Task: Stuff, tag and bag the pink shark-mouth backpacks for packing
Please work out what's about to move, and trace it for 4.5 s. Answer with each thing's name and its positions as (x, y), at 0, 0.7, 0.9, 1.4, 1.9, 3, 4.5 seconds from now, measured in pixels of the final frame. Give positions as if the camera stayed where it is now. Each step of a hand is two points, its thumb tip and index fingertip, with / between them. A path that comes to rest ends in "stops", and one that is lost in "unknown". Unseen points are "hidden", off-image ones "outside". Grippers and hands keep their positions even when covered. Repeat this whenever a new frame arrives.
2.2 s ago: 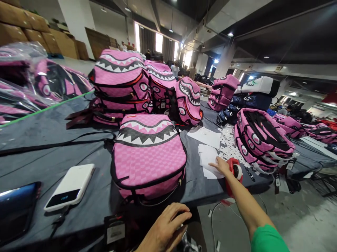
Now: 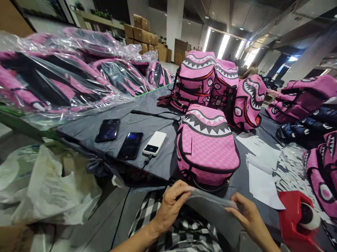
translucent white wrapping sheet: (212, 204) (199, 198) (204, 192) (215, 208) (216, 189) (204, 194) (211, 172)
pink shark-mouth backpack: (207, 147) (207, 147) (207, 147) (207, 147) (207, 147) (207, 147) (209, 138)
left hand: (191, 190)/(194, 192) (189, 173)/(188, 174) (198, 193)/(204, 192) (203, 194)/(210, 191) (204, 194)/(208, 192) (197, 196)/(197, 194) (193, 164)/(205, 164)
right hand: (227, 202)/(232, 207) (220, 197)/(213, 186) (220, 198)/(212, 186) (230, 202)/(231, 203) (229, 177)/(231, 180) (217, 191)/(215, 192) (224, 173)/(220, 175)

